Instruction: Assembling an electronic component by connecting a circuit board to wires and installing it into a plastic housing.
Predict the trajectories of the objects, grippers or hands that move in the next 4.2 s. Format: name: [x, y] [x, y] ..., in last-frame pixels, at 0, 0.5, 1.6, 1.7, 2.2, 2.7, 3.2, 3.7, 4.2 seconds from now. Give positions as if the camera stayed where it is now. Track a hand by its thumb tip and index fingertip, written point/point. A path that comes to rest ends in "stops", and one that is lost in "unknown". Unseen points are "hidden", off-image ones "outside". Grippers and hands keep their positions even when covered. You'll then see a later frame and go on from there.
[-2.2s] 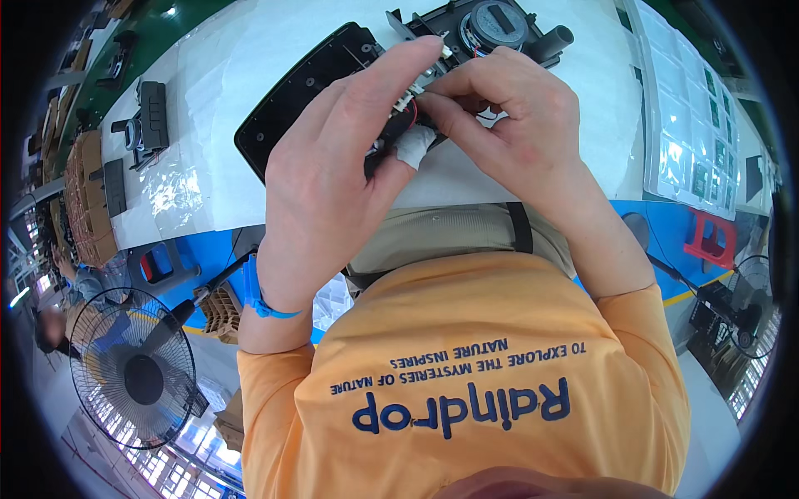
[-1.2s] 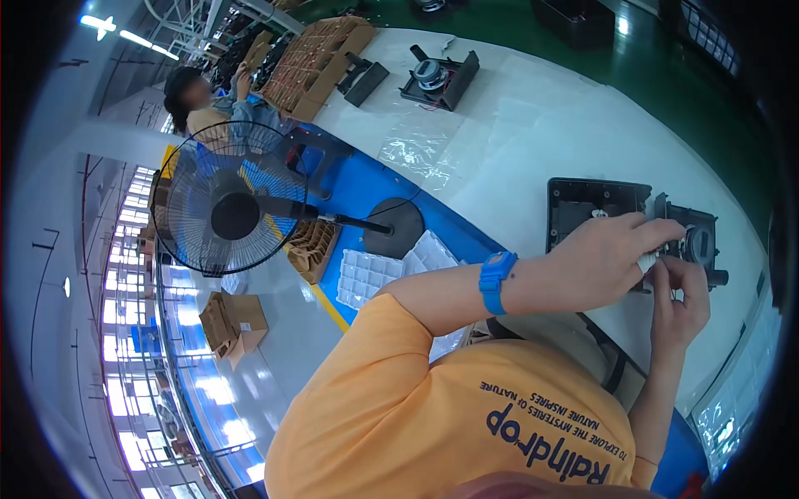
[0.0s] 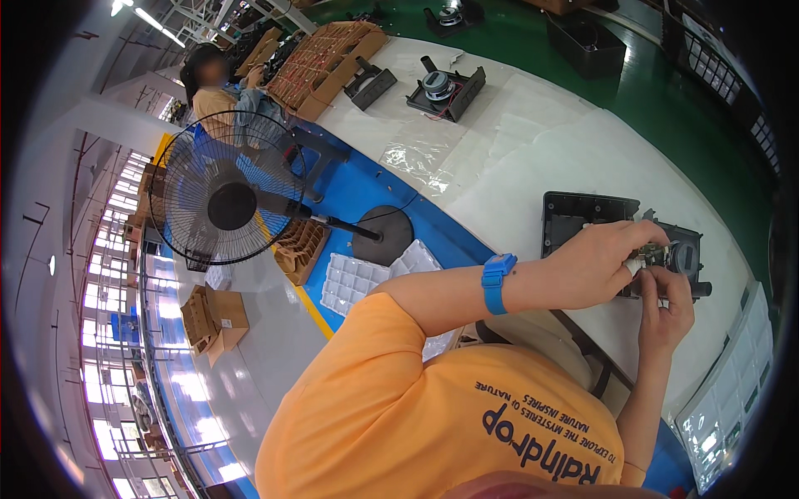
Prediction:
green circuit board: [653, 254] [649, 255] [636, 235] [629, 241] [617, 242] [614, 245] [619, 241] [630, 246] [620, 242]
left hand: [628, 264]/[660, 240] [630, 265]/[655, 241] [608, 252]/[644, 228] [607, 253]/[641, 228] [606, 253]/[622, 222] [594, 243]/[609, 222] [604, 241]/[632, 223] [611, 253]/[644, 245] [603, 249]/[637, 232]
right hand: [647, 274]/[651, 272] [643, 275]/[648, 276] [669, 278]/[671, 278] [669, 280]/[671, 280] [667, 286]/[670, 285] [668, 290]/[671, 288] [677, 289]/[678, 289] [681, 291]/[682, 291] [689, 299]/[690, 299]

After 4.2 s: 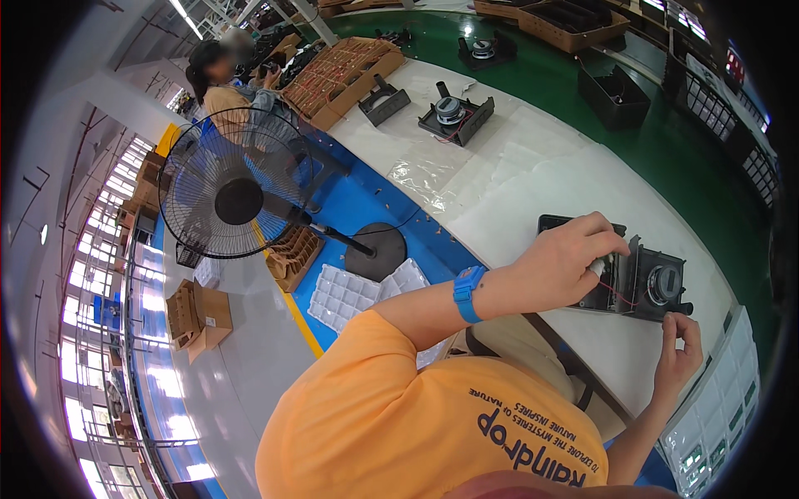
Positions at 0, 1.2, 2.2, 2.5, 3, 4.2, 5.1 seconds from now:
black plastic housing with battery: [581, 262] [581, 262] [620, 259] [681, 232] [729, 207] [739, 218] [739, 218]
green circuit board: [607, 262] [577, 257] [577, 257] [577, 257] [577, 257] hidden hidden
black panel with speaker: [657, 282] [657, 282] [695, 292] [735, 274] [753, 254] [766, 264] [766, 264]
black plastic housing with battery: [612, 94] [612, 94] [612, 94] [612, 94] [612, 94] [665, 135] [596, 245]
left hand: [590, 268]/[622, 252] [522, 210]/[541, 183] [556, 247]/[568, 203] [637, 208]/[637, 171] [709, 182]/[704, 156] [658, 154]/[663, 147] [554, 245]/[565, 249]
right hand: [671, 320]/[672, 319] [702, 335]/[708, 329] [702, 309]/[710, 299] [749, 289]/[753, 284] [762, 264]/[763, 264] [661, 379]/[680, 349] unknown

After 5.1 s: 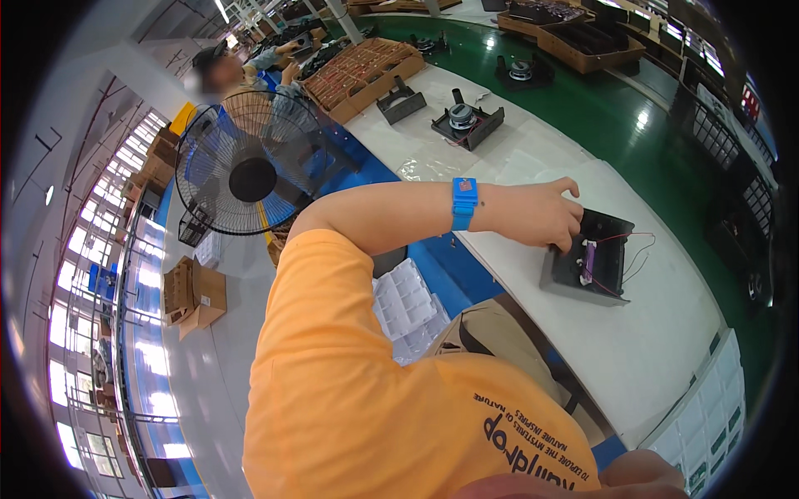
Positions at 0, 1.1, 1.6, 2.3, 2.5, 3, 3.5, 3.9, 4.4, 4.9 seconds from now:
black plastic housing with battery: [589, 256] [586, 246] [573, 248] [554, 245] [567, 261] [599, 278] [587, 269] stops
green circuit board: hidden hidden hidden hidden hidden hidden hidden [652, 371] [618, 293] [627, 273]
left hand: [548, 249]/[558, 254] [562, 232]/[568, 183] [546, 215]/[565, 174] [519, 218]/[544, 191] [532, 227]/[563, 212] [550, 299]/[587, 289] [558, 282]/[583, 291] [579, 279]/[599, 261] [584, 280]/[599, 268] [580, 283]/[592, 268]

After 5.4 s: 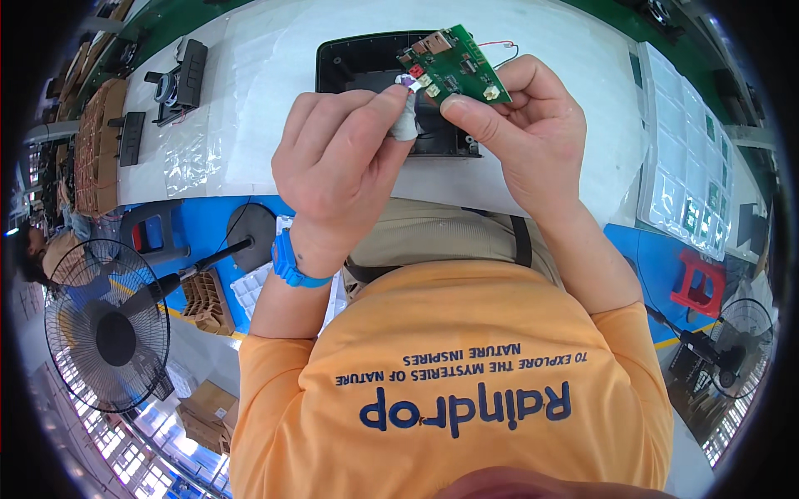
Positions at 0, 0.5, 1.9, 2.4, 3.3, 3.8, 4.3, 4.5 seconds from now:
green circuit board: [454, 69] [452, 77] [458, 105] [462, 101] [466, 110] [510, 136] [529, 130] [525, 128]
left hand: [397, 119]/[403, 92] [386, 122]/[404, 99] [416, 108]/[412, 95] [425, 106]/[420, 93] [429, 118]/[420, 102] [415, 75]/[417, 31] [398, 30]/outside [432, 46]/[472, 25]
right hand: [452, 110]/[476, 92] [447, 115]/[468, 96] [448, 133]/[473, 129] [458, 127]/[483, 120] [473, 155]/[479, 109] [525, 151]/[519, 129] [558, 124]/[522, 108] [558, 119]/[517, 104]

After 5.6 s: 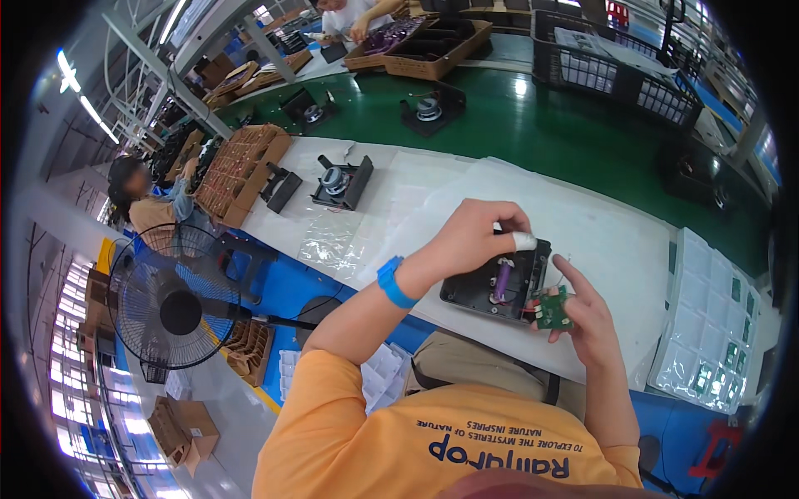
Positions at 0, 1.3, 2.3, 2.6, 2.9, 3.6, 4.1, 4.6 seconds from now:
black plastic housing with battery: [496, 277] [496, 277] [501, 279] [500, 272] [505, 286] [503, 321] [503, 314] [503, 314]
green circuit board: [551, 311] [549, 282] [553, 277] [545, 261] [552, 261] [531, 282] [524, 271] [527, 267]
left hand: [522, 244]/[528, 235] [500, 266]/[511, 251] [448, 314]/[468, 308] [458, 306]/[474, 300] [472, 305]/[478, 298] [506, 286]/[502, 267] [502, 279]/[494, 259] [502, 273]/[493, 249]
right hand: [563, 305]/[552, 262] [553, 286]/[547, 256] [547, 275]/[544, 258] [542, 262]/[539, 244] [552, 259]/[547, 240] [542, 286]/[530, 268] [542, 278]/[525, 258] [554, 273]/[529, 256]

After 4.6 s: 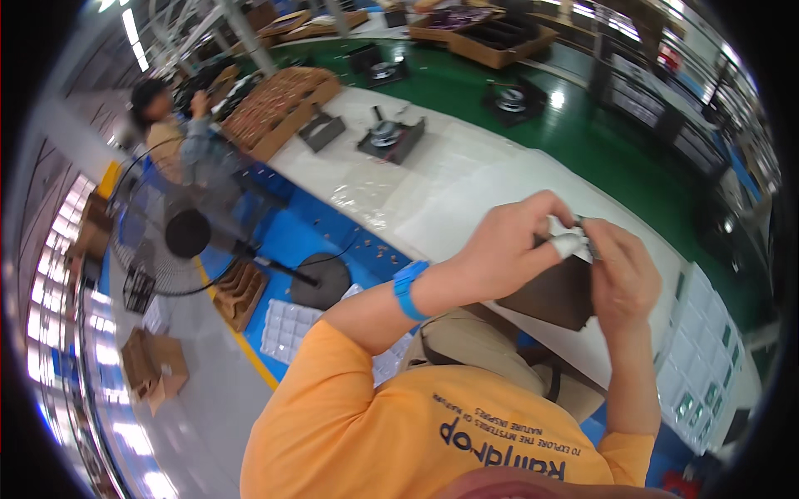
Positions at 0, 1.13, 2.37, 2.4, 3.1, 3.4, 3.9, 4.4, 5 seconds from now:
green circuit board: [584, 238] [643, 249] [591, 272] [590, 271] [588, 253] [583, 252] [581, 248] [576, 250] [573, 248]
left hand: [560, 240]/[556, 216] [551, 235]/[544, 206] [565, 216]/[573, 194] [561, 213]/[567, 191] [551, 240]/[559, 231] [550, 234]/[554, 223] [547, 228]/[552, 218] [541, 235]/[547, 230] [540, 232]/[544, 227]
right hand: [602, 251]/[592, 226] [626, 243]/[644, 236] [588, 269]/[592, 257] [588, 269]/[591, 257] [585, 259]/[598, 243] [578, 250]/[588, 241] [573, 244]/[585, 240] [569, 248]/[585, 243] [568, 257]/[581, 246]

